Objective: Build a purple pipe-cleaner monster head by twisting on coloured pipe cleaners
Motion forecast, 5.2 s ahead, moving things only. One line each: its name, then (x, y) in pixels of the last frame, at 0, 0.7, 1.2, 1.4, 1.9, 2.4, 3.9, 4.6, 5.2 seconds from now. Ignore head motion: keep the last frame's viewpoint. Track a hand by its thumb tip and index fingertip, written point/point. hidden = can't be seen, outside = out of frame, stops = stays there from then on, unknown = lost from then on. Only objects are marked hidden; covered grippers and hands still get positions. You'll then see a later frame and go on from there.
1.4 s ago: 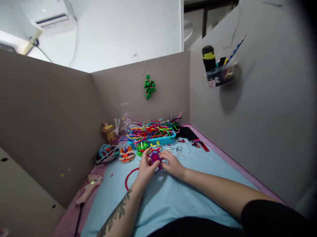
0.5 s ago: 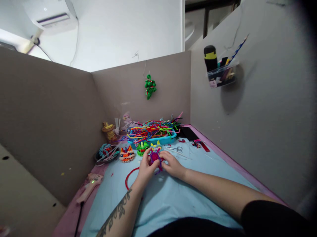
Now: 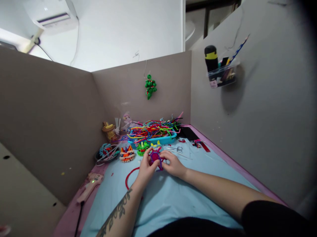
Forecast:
right hand: (162, 162)/(159, 160) (160, 160)/(163, 165) (162, 159)/(159, 160) (163, 159)/(161, 159) (161, 159)/(163, 161) (161, 158)/(162, 160) (161, 157)/(165, 161) (161, 157)/(158, 153) (162, 154)/(161, 155)

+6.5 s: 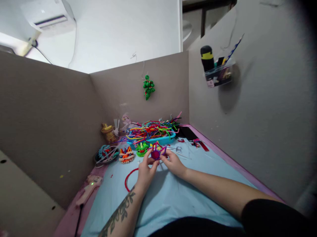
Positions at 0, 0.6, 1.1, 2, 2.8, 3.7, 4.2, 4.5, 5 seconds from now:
left hand: (157, 161)/(152, 150) (157, 159)/(155, 151) (157, 160)/(158, 155) (157, 161)/(159, 157) (157, 161)/(158, 157) (156, 160)/(156, 155) (158, 161)/(158, 155) stops

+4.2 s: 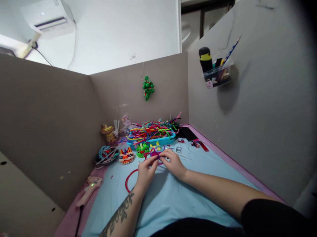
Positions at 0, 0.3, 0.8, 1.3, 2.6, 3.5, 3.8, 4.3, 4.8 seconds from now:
left hand: (158, 162)/(158, 156) (159, 162)/(158, 156) (158, 162)/(159, 157) (158, 162)/(160, 159) (158, 160)/(155, 152) (156, 159)/(156, 154) (154, 156)/(152, 152) (157, 159)/(152, 153) (157, 161)/(153, 152)
right hand: (161, 157)/(158, 157) (161, 157)/(159, 156) (160, 157)/(157, 155) (159, 157)/(161, 160) (161, 161)/(161, 160) (161, 156)/(161, 156) (162, 160)/(158, 159) (159, 162)/(159, 162) (159, 163)/(163, 162)

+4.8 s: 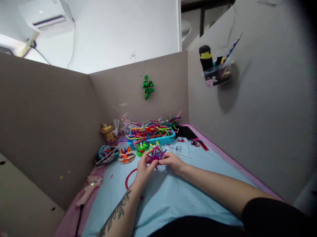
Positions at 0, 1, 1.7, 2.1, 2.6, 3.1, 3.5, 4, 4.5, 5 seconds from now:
left hand: (157, 160)/(153, 152) (157, 159)/(153, 152) (158, 160)/(153, 152) (156, 161)/(155, 152) (154, 159)/(148, 150) (160, 161)/(148, 147) stops
right hand: (159, 162)/(162, 161) (160, 158)/(159, 152) (160, 156)/(159, 155) (159, 157)/(160, 159) (162, 152)/(161, 153) (159, 156)/(162, 159) (160, 155)/(161, 157) (160, 156)/(162, 157) (160, 156)/(160, 157) (160, 157)/(161, 161)

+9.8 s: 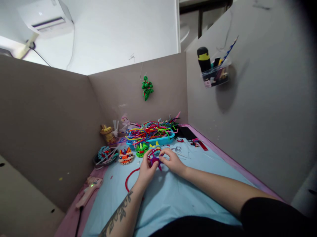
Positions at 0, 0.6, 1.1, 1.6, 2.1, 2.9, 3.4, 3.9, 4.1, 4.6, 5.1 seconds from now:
purple and magenta pipe-cleaner monster head: (155, 160) (156, 159) (157, 159) (159, 153) (157, 156) stops
left hand: (158, 160)/(152, 150) (153, 158)/(148, 150) (155, 159)/(149, 150) (150, 157)/(147, 151) (157, 160)/(151, 150) stops
right hand: (160, 157)/(160, 158) (162, 153)/(160, 154) (160, 157)/(161, 158) (162, 151)/(164, 154) (161, 152)/(163, 158) (161, 153)/(161, 156) (161, 154)/(162, 159) (162, 152)/(159, 155) (162, 156)/(159, 154) stops

